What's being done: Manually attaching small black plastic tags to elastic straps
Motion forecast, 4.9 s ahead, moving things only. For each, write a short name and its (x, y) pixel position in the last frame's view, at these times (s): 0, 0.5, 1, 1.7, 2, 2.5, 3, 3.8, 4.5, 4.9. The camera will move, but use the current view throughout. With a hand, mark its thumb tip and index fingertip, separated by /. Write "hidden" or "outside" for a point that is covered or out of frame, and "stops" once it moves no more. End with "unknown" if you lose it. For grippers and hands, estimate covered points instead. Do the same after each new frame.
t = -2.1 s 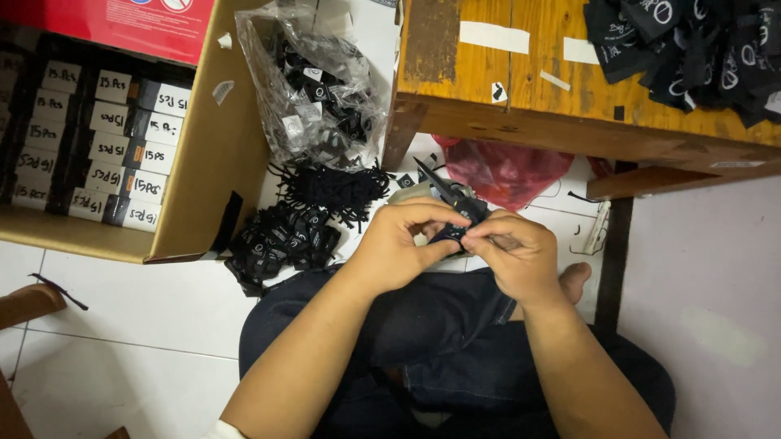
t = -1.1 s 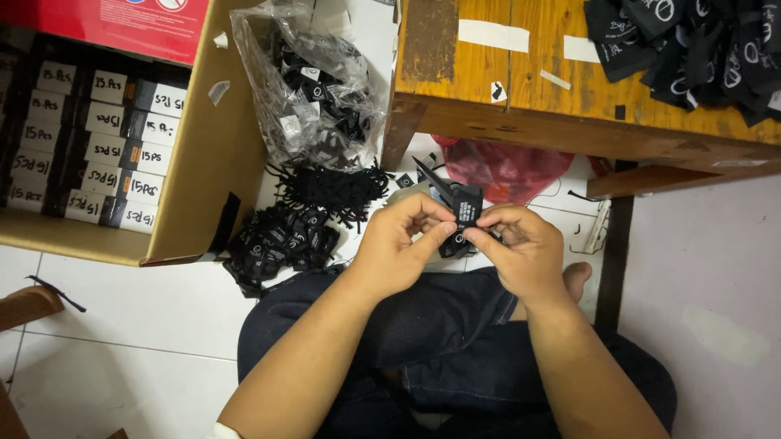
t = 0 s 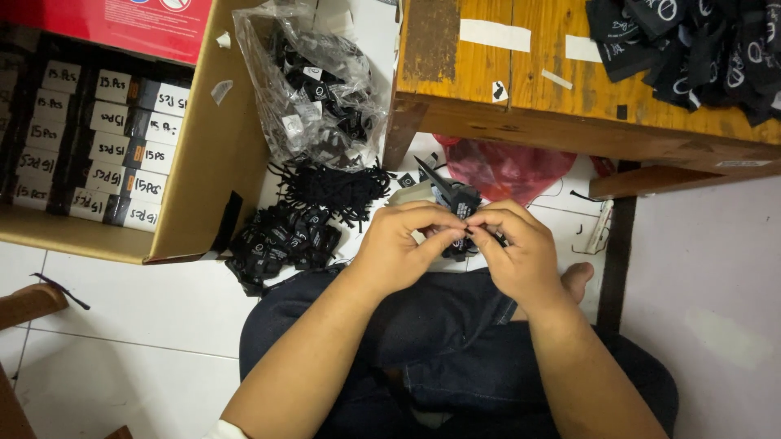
black tag bundle with elastic strap: (463, 216) (457, 220) (449, 224) (443, 226) (443, 226) (445, 226) (448, 223) (434, 244) (440, 237) (438, 238)
left hand: (459, 235)/(463, 227) (458, 225)/(458, 220) (449, 215)/(448, 213) (433, 213)/(434, 213) (430, 211)/(432, 211) (449, 224)/(447, 204) (446, 228)/(451, 205) (444, 264)/(446, 245) (441, 250)/(447, 231) (439, 253)/(443, 237)
right hand: (469, 226)/(467, 222) (469, 229)/(463, 224) (464, 236)/(457, 225) (467, 240)/(451, 223) (467, 242)/(448, 223) (459, 242)/(446, 216) (462, 236)/(465, 225) (443, 255)/(436, 256) (455, 243)/(451, 246) (449, 244)/(446, 249)

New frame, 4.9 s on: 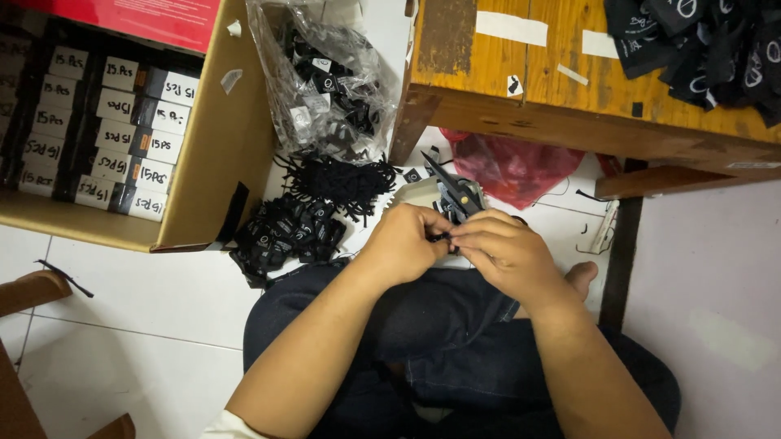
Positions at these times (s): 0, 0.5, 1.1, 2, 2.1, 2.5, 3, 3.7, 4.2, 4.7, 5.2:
black tag bundle with elastic strap: (445, 234) (456, 221) (465, 213) (478, 216) (479, 216) (477, 212) (466, 214) (478, 206) (473, 222) stops
left hand: (446, 249)/(451, 233) (456, 221)/(471, 204) (463, 214)/(476, 198) (477, 224)/(485, 223) (476, 224)/(483, 223) (465, 223)/(463, 219) (445, 205)/(449, 206) (461, 210)/(456, 207) (468, 228)/(457, 199) (478, 249)/(473, 208) (467, 227)/(468, 218)
right hand: (457, 241)/(454, 245) (466, 225)/(475, 212) (470, 221)/(482, 209) (489, 221)/(479, 222) (488, 222)/(480, 221) (488, 227)/(482, 215) (483, 229)/(487, 211) (484, 224)/(500, 179) (481, 226)/(500, 181) (483, 228)/(483, 197) (475, 244)/(484, 220)

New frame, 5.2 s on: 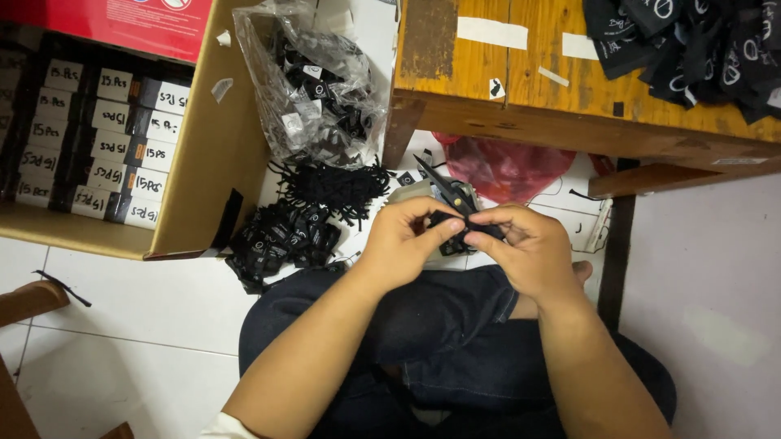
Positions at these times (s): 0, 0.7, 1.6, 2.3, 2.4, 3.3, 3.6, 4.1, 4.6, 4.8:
black tag bundle with elastic strap: (465, 227) (464, 232) (406, 227) (289, 212) (294, 231) hidden hidden hidden hidden hidden
beige tray of tags: (416, 195) (416, 195) (416, 195) (416, 195) (416, 195) (418, 226) (421, 224) (427, 225) (425, 226) (420, 224)
left hand: (457, 228)/(458, 220) (474, 249)/(468, 208) (379, 212)/(387, 188) (278, 234)/(271, 228) (273, 238)/(275, 232) (368, 229)/(365, 204) (410, 233)/(411, 232) (400, 240)/(407, 228) (401, 226)/(413, 214) (401, 237)/(410, 231)
right hand: (466, 245)/(473, 222) (479, 232)/(483, 208) (414, 246)/(427, 216) (301, 250)/(301, 234) (342, 239)/(338, 225) (442, 234)/(457, 216) (434, 242)/(469, 195) (450, 226)/(451, 214) (435, 225)/(432, 216) (441, 194)/(439, 182)

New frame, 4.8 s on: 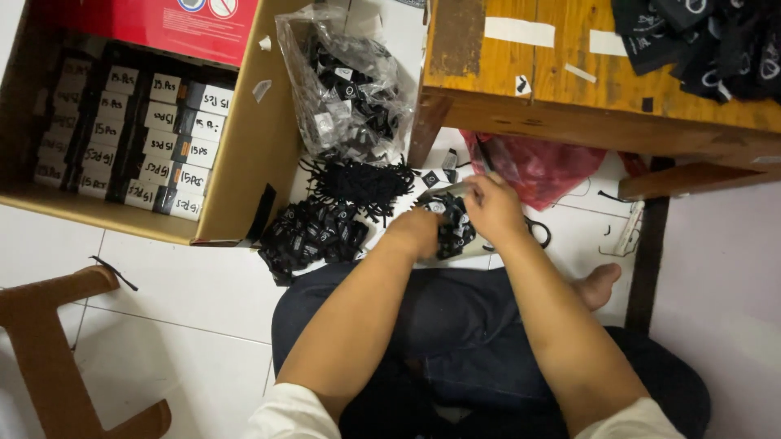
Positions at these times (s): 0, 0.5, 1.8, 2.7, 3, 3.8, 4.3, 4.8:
beige tray of tags: (449, 222) (434, 218) (476, 233) stops
black tag with white logo: hidden hidden (498, 198) (504, 206) (501, 206) (511, 209) (512, 203) (483, 212)
left hand: (429, 236)/(437, 231) (429, 242)/(429, 245) (467, 215)/(470, 195) (449, 223)/(459, 218) (442, 231)/(444, 226) (450, 208)/(457, 205) (461, 211)/(469, 196) (469, 204)/(472, 194)
right hand: (469, 195)/(467, 183) (438, 170)/(440, 166) (513, 207)/(529, 210) (509, 200)/(510, 192) (507, 200)/(511, 191) (515, 197)/(519, 193) (515, 207)/(522, 193) (484, 212)/(489, 204)

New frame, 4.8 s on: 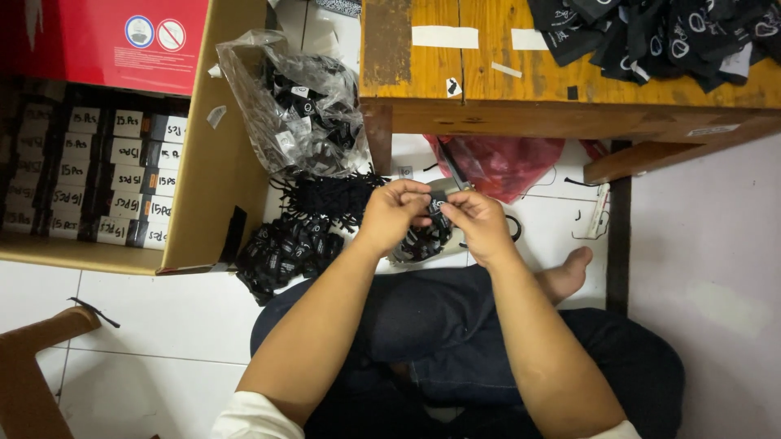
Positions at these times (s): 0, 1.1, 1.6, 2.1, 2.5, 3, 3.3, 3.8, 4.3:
black tag with white logo: hidden hidden hidden hidden hidden hidden (403, 217) (426, 211) (429, 214)
left hand: (426, 202)/(429, 192) (431, 202)/(435, 188) (397, 228)/(397, 225) (389, 220)/(388, 220) (390, 217)/(387, 219) (387, 217)/(384, 215) (400, 223)/(401, 218) (418, 216)/(428, 199) (410, 219)/(427, 193)
right hand: (440, 208)/(445, 200) (436, 207)/(444, 202) (452, 199)/(457, 193) (450, 198)/(457, 191) (450, 197)/(458, 191) (451, 199)/(457, 192) (447, 200)/(453, 193) (434, 219)/(435, 207) (433, 218)/(434, 200)

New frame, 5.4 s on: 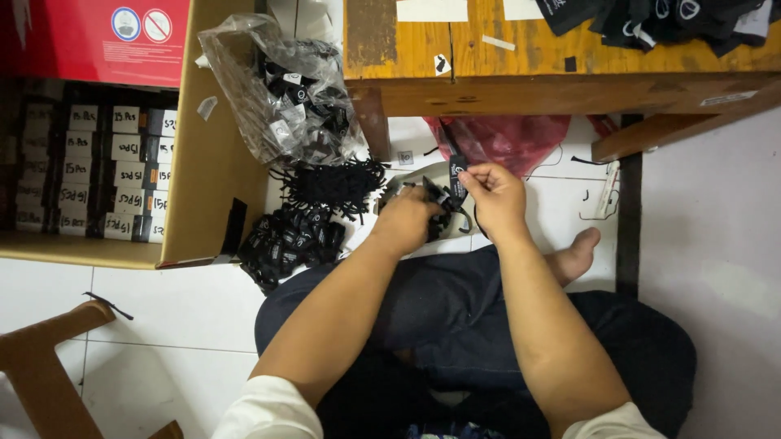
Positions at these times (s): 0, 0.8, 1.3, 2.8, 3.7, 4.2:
black tag with white logo: (458, 178) (455, 178) (452, 179) (439, 193) (443, 183) (445, 179)
black tag with white logo: hidden hidden (424, 173) (435, 188) (441, 179) (443, 177)
left hand: (425, 217)/(437, 215) (426, 218)/(428, 214) (415, 194)/(424, 169) (426, 189)/(430, 181) (437, 193)/(431, 169) (441, 195)/(434, 166)
right hand: (462, 177)/(469, 172) (458, 177)/(463, 171) (451, 181)/(458, 175) (442, 193)/(447, 186) (446, 187)/(450, 179) (448, 183)/(448, 175)

